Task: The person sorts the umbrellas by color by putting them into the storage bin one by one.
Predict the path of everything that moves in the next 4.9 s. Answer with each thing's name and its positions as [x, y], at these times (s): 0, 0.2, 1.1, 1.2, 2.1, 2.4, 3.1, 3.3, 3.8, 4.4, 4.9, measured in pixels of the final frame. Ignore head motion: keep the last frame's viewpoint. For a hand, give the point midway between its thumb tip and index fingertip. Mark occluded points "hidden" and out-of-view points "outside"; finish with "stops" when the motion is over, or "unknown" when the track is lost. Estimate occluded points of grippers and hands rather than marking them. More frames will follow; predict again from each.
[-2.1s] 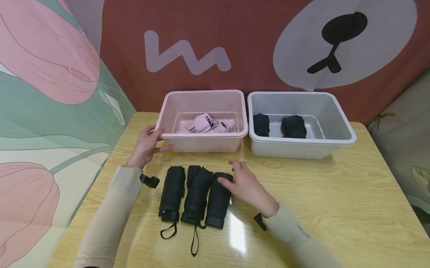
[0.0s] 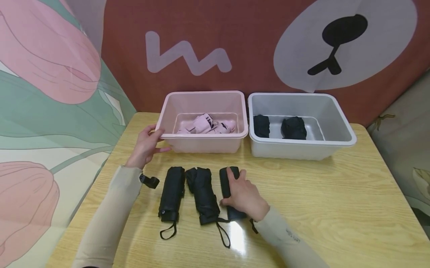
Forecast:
black folded umbrella: [232, 194] [232, 193] [233, 193] [233, 192] [231, 191] [233, 188] [239, 184] [243, 180] [252, 173] [279, 141] [306, 113]
right hand: [225, 185] [225, 185] [229, 183] [229, 182] [229, 179] [232, 177] [239, 173] [243, 170] [253, 163] [284, 134] [313, 108]

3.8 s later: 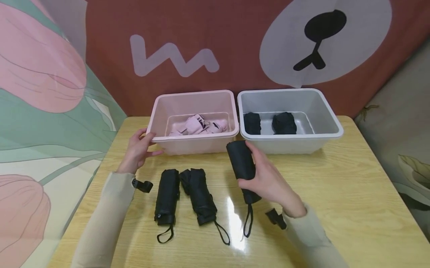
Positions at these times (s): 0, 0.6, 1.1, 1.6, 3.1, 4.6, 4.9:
black folded umbrella: [244, 170] [268, 137] [293, 108] [288, 101] [265, 125] stops
right hand: [245, 161] [272, 130] [298, 104] [293, 94] [207, 172] [201, 195] [202, 195]

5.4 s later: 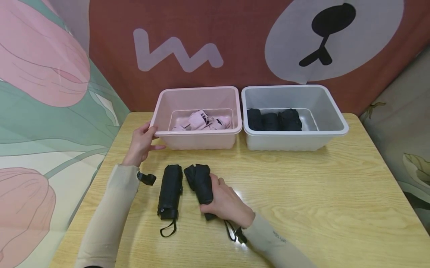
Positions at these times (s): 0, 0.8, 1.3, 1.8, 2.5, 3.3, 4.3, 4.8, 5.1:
loosely rolled black umbrella: [204, 191] [206, 186] [221, 172] [243, 149] [295, 111] [324, 98] [306, 117] stops
right hand: [207, 190] [211, 185] [227, 173] [250, 154] [302, 119] [331, 103] [309, 108] [255, 133] [219, 157]

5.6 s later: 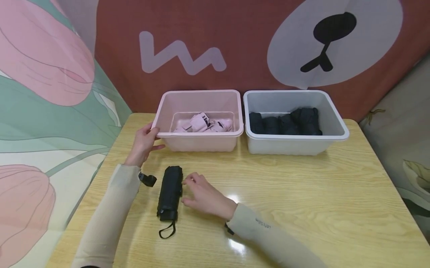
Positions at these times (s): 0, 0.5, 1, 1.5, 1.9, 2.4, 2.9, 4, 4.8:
black folded umbrella: [170, 194] [170, 193] [177, 191] [179, 191] [179, 191] [181, 192] [187, 188] [234, 140] [297, 110]
right hand: [183, 191] [163, 206] [175, 211] [181, 198] [182, 197] [183, 197] [193, 193] [244, 150] [303, 121]

